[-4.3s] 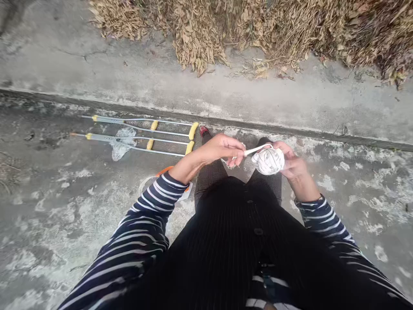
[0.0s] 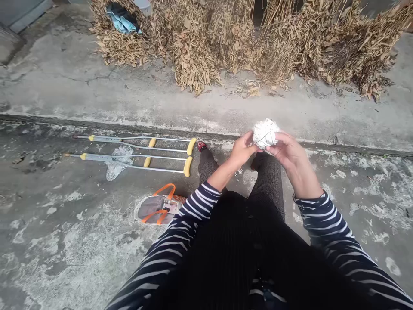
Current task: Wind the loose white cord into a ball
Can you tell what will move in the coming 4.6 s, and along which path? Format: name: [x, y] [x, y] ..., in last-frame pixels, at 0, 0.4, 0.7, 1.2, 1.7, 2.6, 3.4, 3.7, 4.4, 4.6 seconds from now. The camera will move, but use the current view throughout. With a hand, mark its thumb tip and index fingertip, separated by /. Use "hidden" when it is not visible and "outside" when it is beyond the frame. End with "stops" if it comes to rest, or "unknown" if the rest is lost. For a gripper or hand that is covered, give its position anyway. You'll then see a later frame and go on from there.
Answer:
ball of white cord: [265, 133] [265, 134] [278, 126] [316, 118] [291, 126] [317, 111] [292, 112] [351, 90] [329, 113] [315, 111]
left hand: [259, 145]/[259, 135] [253, 146]/[253, 149] [235, 158]/[236, 160] [231, 93]/[233, 98] [233, 138]/[236, 133] [231, 155]/[230, 159] [249, 152]/[250, 157] [235, 160]/[237, 164] [241, 148]/[237, 152] [236, 145]/[234, 150]
right hand: [269, 135]/[269, 129] [268, 136]/[268, 130] [279, 129]/[283, 126] [318, 127]/[335, 116] [297, 127]/[296, 117] [320, 118]/[333, 111] [294, 116]/[299, 114] [358, 103]/[373, 108] [334, 124]/[340, 105] [325, 121]/[325, 105]

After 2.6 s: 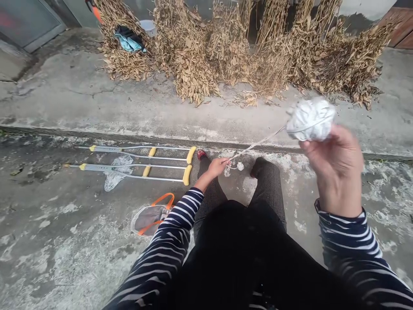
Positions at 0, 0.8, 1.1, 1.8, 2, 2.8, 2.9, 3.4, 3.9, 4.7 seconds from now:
ball of white cord: [310, 120] [287, 120] [339, 101] [321, 121] [309, 120] [313, 127] [323, 127] [341, 117] [310, 116] [274, 131]
left hand: [231, 162]/[230, 166] [249, 159]/[249, 164] [234, 167]/[236, 172] [240, 155]/[236, 159] [236, 152]/[234, 157] [241, 125]/[239, 128] [265, 122]/[262, 128] [230, 119]/[233, 123] [233, 154]/[233, 159] [234, 145]/[237, 140]
right hand: [312, 126]/[324, 119] [289, 125]/[294, 123] [343, 113]/[358, 117] [325, 132]/[329, 114] [317, 129]/[316, 114] [325, 132]/[321, 119] [333, 133]/[333, 121] [346, 129]/[351, 114] [321, 122]/[318, 106] [277, 134]/[276, 122]

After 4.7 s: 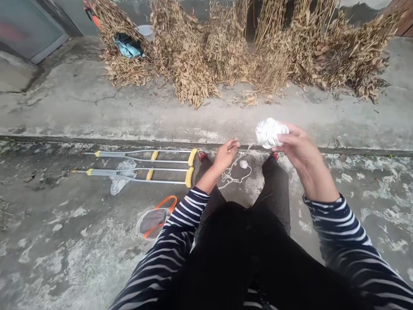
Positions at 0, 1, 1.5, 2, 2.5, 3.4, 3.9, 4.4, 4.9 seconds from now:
ball of white cord: [272, 133] [275, 119] [304, 89] [260, 128] [269, 117] [268, 116] [320, 84] [282, 105] [271, 112]
left hand: [232, 148]/[235, 142] [242, 160]/[245, 167] [236, 150]/[240, 155] [245, 145]/[248, 134] [251, 157]/[251, 160] [237, 157]/[237, 160] [242, 154]/[241, 156] [229, 155]/[231, 148] [254, 162]/[255, 167]
right hand: [273, 138]/[272, 125] [272, 124]/[274, 113] [296, 106]/[301, 88] [257, 132]/[258, 120] [263, 126]/[267, 108] [261, 133]/[271, 108] [302, 103]/[329, 57] [263, 115]/[275, 89] [263, 124]/[271, 102]

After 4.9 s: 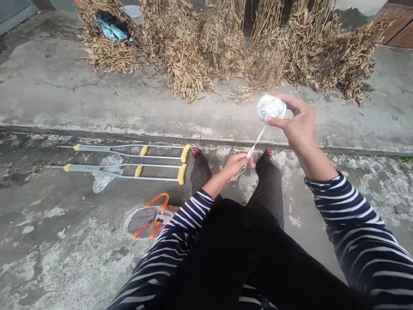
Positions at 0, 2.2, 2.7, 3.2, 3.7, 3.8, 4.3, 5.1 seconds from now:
ball of white cord: [271, 108] hidden [367, 125] [322, 115] [293, 118] [291, 114] [330, 114] [271, 125]
left hand: [251, 158]/[252, 163] [221, 144]/[219, 146] [266, 101]/[273, 109] [226, 131]/[229, 132] [268, 158]/[272, 148] [256, 167]/[256, 171] [203, 124]/[209, 125] [256, 145]/[257, 151]

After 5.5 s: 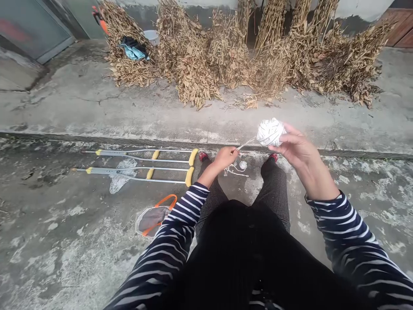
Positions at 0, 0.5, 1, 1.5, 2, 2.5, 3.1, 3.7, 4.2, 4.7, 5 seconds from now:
ball of white cord: [271, 133] [271, 131] [274, 130] [287, 120] [253, 154] [248, 169] [273, 148] [289, 135] [270, 135] [381, 57] [271, 127]
left hand: [237, 152]/[241, 154] [266, 137]/[266, 141] [247, 152]/[247, 156] [244, 161]/[246, 166] [249, 159]/[251, 164] [239, 149]/[237, 151] [238, 161]/[236, 163] [241, 140]/[244, 129] [265, 142]/[264, 148] [239, 163]/[241, 168] [249, 141]/[252, 133]
right hand: [275, 139]/[273, 122] [274, 139]/[273, 121] [280, 138]/[274, 120] [291, 129]/[289, 104] [256, 158]/[249, 148] [254, 176]/[243, 160] [275, 155]/[274, 136] [293, 142]/[290, 123] [276, 140]/[271, 124] [366, 81]/[398, 32] [277, 136]/[270, 114]

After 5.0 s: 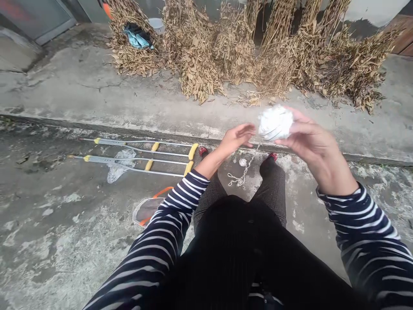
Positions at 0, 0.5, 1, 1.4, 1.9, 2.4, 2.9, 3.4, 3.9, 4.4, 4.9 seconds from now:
ball of white cord: [276, 123] [303, 99] [281, 123] [281, 123] [307, 107] [275, 126] [300, 119] [267, 134] [345, 101] [368, 90] [322, 112]
left hand: [251, 137]/[254, 129] [249, 155]/[247, 159] [235, 137]/[239, 127] [252, 151]/[253, 157] [224, 156]/[223, 158] [271, 136]/[271, 137] [227, 162]/[226, 166] [265, 144]/[265, 144] [229, 162]/[227, 165] outside [247, 128]/[246, 133]
right hand: [281, 131]/[275, 110] [306, 110]/[307, 87] [286, 130]/[283, 111] [285, 129]/[287, 114] [312, 118]/[321, 93] [281, 131]/[276, 113] [305, 126]/[310, 109] [275, 137]/[273, 122] [343, 115]/[355, 101] unknown

